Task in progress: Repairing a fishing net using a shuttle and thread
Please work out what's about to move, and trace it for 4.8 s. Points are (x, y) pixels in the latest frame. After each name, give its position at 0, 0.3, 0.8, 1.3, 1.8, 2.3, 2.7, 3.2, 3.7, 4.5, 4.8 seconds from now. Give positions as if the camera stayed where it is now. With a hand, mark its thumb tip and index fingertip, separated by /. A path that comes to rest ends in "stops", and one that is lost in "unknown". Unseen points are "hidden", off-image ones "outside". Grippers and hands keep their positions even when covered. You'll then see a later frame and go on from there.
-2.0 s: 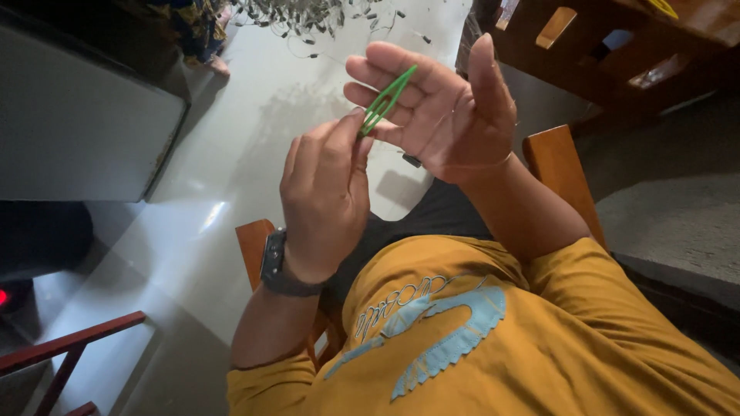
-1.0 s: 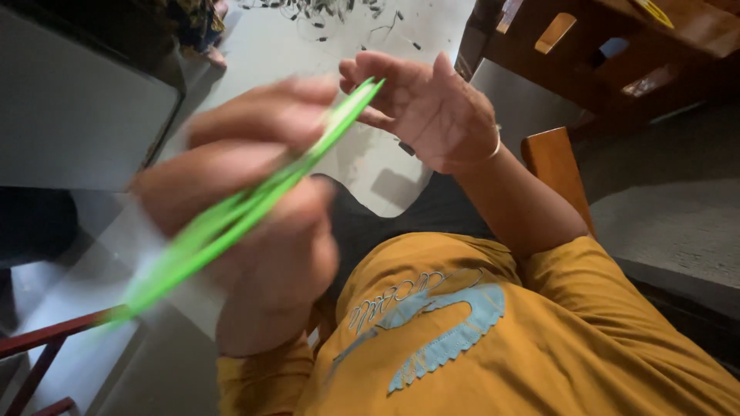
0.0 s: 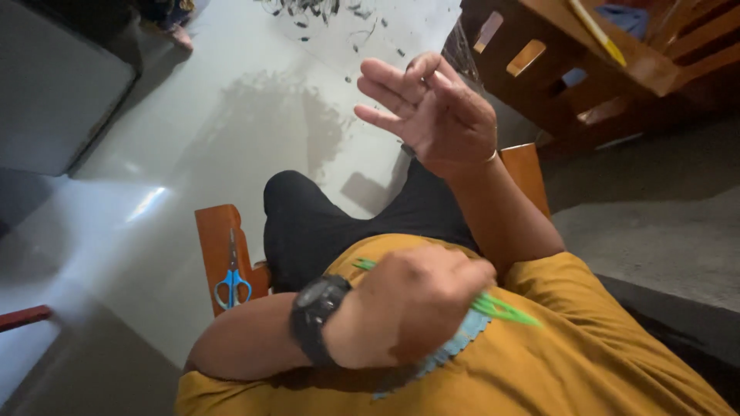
green netting shuttle: (445, 294) (472, 324) (480, 317) (486, 323) (482, 319) (477, 314) (468, 315) (472, 316) (465, 319) (345, 126) (325, 116)
left hand: (458, 295)/(463, 296) (489, 327)/(489, 331) (549, 342)/(548, 318) (536, 337)/(546, 327) (529, 330)/(536, 327) (528, 320)/(533, 324) (526, 322)/(530, 326) (524, 320)/(527, 323) (515, 316)/(521, 312) (357, 136)/(364, 90) (349, 111)/(365, 84)
right hand: (436, 84)/(415, 85) (436, 87)/(417, 86) (430, 84)/(415, 83) (438, 84)/(421, 94) (441, 89)/(423, 97) (440, 91)/(426, 96) (447, 97)/(434, 102) (449, 99)/(439, 102) stops

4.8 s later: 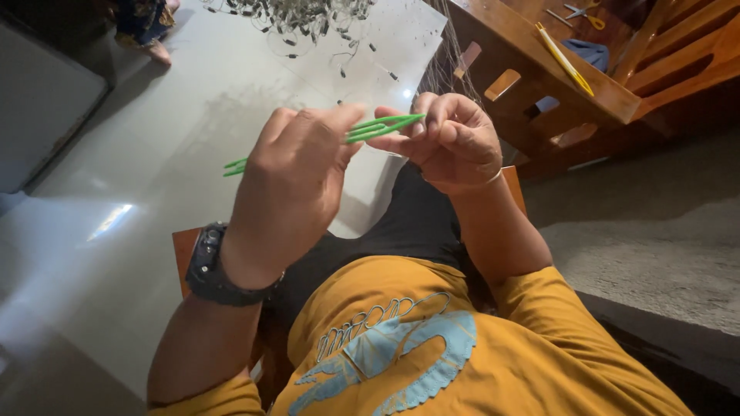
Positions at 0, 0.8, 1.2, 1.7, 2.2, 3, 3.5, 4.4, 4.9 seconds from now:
green netting shuttle: (324, 143) (361, 109) (454, 148) (457, 224) (382, 236) (394, 196) (386, 176) (141, 184) (244, 319)
clear nylon fishing net: (446, 72) (446, 65) (432, 62) (431, 59) (441, 59) (444, 57) (444, 56) (443, 62) (438, 60)
left hand: (347, 138)/(365, 113) (396, 118)/(402, 101) (488, 196)/(477, 188) (448, 272)/(440, 247) (404, 181)/(410, 173) (411, 175)/(399, 156) (398, 155)/(372, 112) (206, 167)/(189, 111) (152, 373)/(168, 321)
right hand: (445, 131)/(436, 134) (434, 138)/(420, 143) (421, 127)/(409, 125) (442, 130)/(444, 133) (462, 127)/(457, 128) (468, 126)/(462, 130) (466, 126)/(460, 131) (460, 133)/(453, 142) (444, 129)/(439, 135)

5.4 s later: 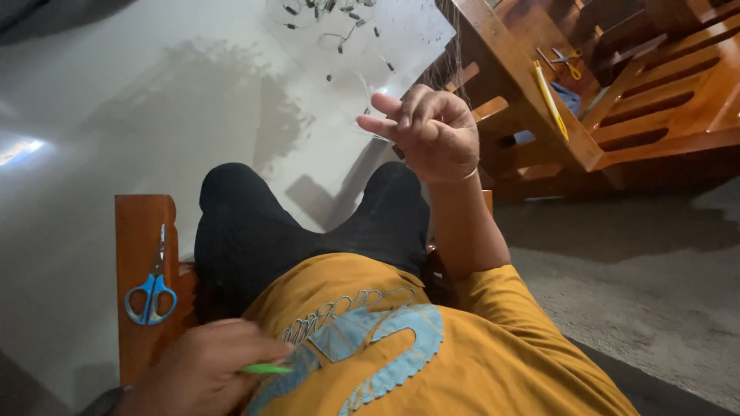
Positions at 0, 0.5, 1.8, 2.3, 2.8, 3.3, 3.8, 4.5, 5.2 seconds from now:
green netting shuttle: (249, 369) (260, 351) (366, 109) (433, 98) (531, 245) (431, 222) (405, 200) (412, 121) (58, 249)
clear nylon fishing net: (444, 58) (441, 63) (478, 62) (478, 50) (473, 46) (485, 45) (490, 49) (488, 54) (482, 53)
left hand: (273, 362)/(292, 357) (271, 358)/(313, 349) (381, 114)/(423, 87) (494, 129)/(510, 88) (572, 298)/(573, 306) (450, 194)/(442, 157) (426, 161)/(429, 137) (432, 104)/(414, 34) (115, 255)/(105, 175)
right hand: (423, 128)/(418, 133) (421, 130)/(418, 136) (464, 133)/(459, 129) (504, 101)/(482, 104) (434, 112)/(433, 111) (473, 116)/(474, 116) (484, 121)/(476, 123) (476, 128)/(467, 128) (458, 119)/(454, 121)

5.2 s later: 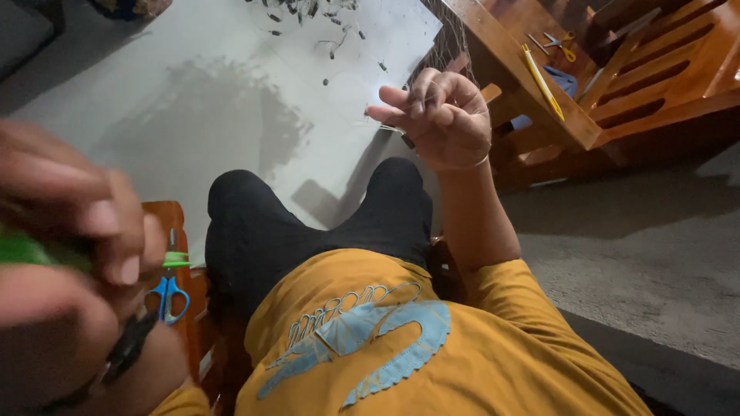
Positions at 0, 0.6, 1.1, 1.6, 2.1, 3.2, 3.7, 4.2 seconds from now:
green netting shuttle: (52, 252) (282, 324) (273, 281) (308, 143) (331, 113) (447, 276) (388, 230) (391, 201)
clear nylon fishing net: (451, 46) (424, 64) (432, 62) (441, 62) (451, 64) (444, 56) (454, 62) (456, 62)
left hand: (102, 254)/(93, 186) (304, 333)/(332, 321) (296, 284)/(297, 270) (319, 150)/(356, 113) (366, 119)/(388, 93) (422, 307)/(444, 290) (406, 201)/(404, 172) (394, 202)/(392, 180)
right hand: (436, 112)/(431, 115) (398, 127)/(395, 130) (417, 125)/(411, 127) (431, 128)/(428, 131) (435, 133)/(431, 130) (441, 118)/(437, 119) (455, 121)/(455, 126) (467, 117)/(468, 120)

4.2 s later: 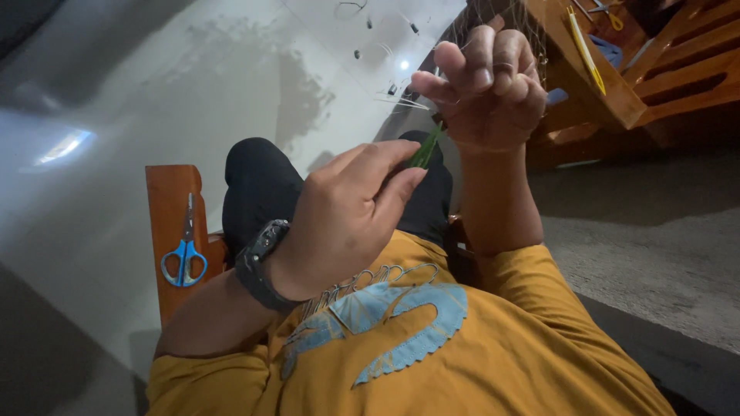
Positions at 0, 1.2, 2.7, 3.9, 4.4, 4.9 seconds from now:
green netting shuttle: (414, 171) (103, 242) (185, 322) (288, 325) hidden hidden
clear nylon fishing net: (497, 16) (500, 16) (472, 33) hidden hidden hidden
left hand: (417, 173)/(416, 148) outside/(49, 249) (224, 306)/(232, 297) (258, 377)/(248, 363) outside (172, 261)/(150, 246)
right hand: (503, 82)/(504, 85) (473, 86)/(469, 90) (476, 84)/(434, 88) (475, 75)/(434, 61) (449, 61)/(409, 53) (395, 69)/(364, 50)

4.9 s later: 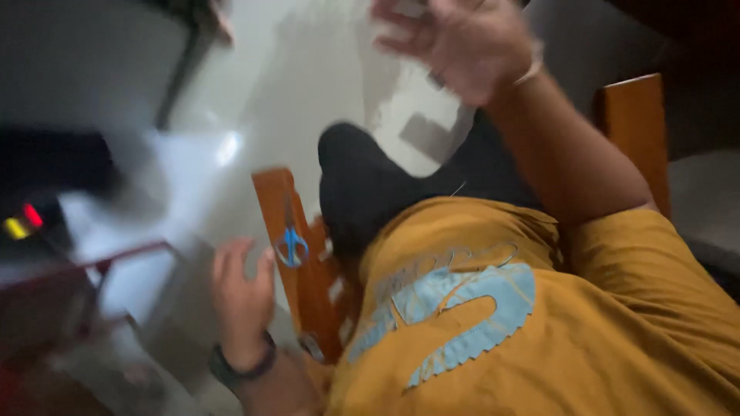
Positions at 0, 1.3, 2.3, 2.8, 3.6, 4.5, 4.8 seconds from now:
blue-handled scissors: (290, 232) (374, 39) (401, 3) outside outside (275, 161) (281, 229)
left hand: (266, 244)/(251, 233) (362, 72)/(360, 49) (390, 43)/(390, 17) (402, 15)/(405, 2) (414, 5)/outside (292, 179)/(280, 150) (287, 245)/(276, 227)
right hand: (430, 8)/outside outside outside outside outside outside outside

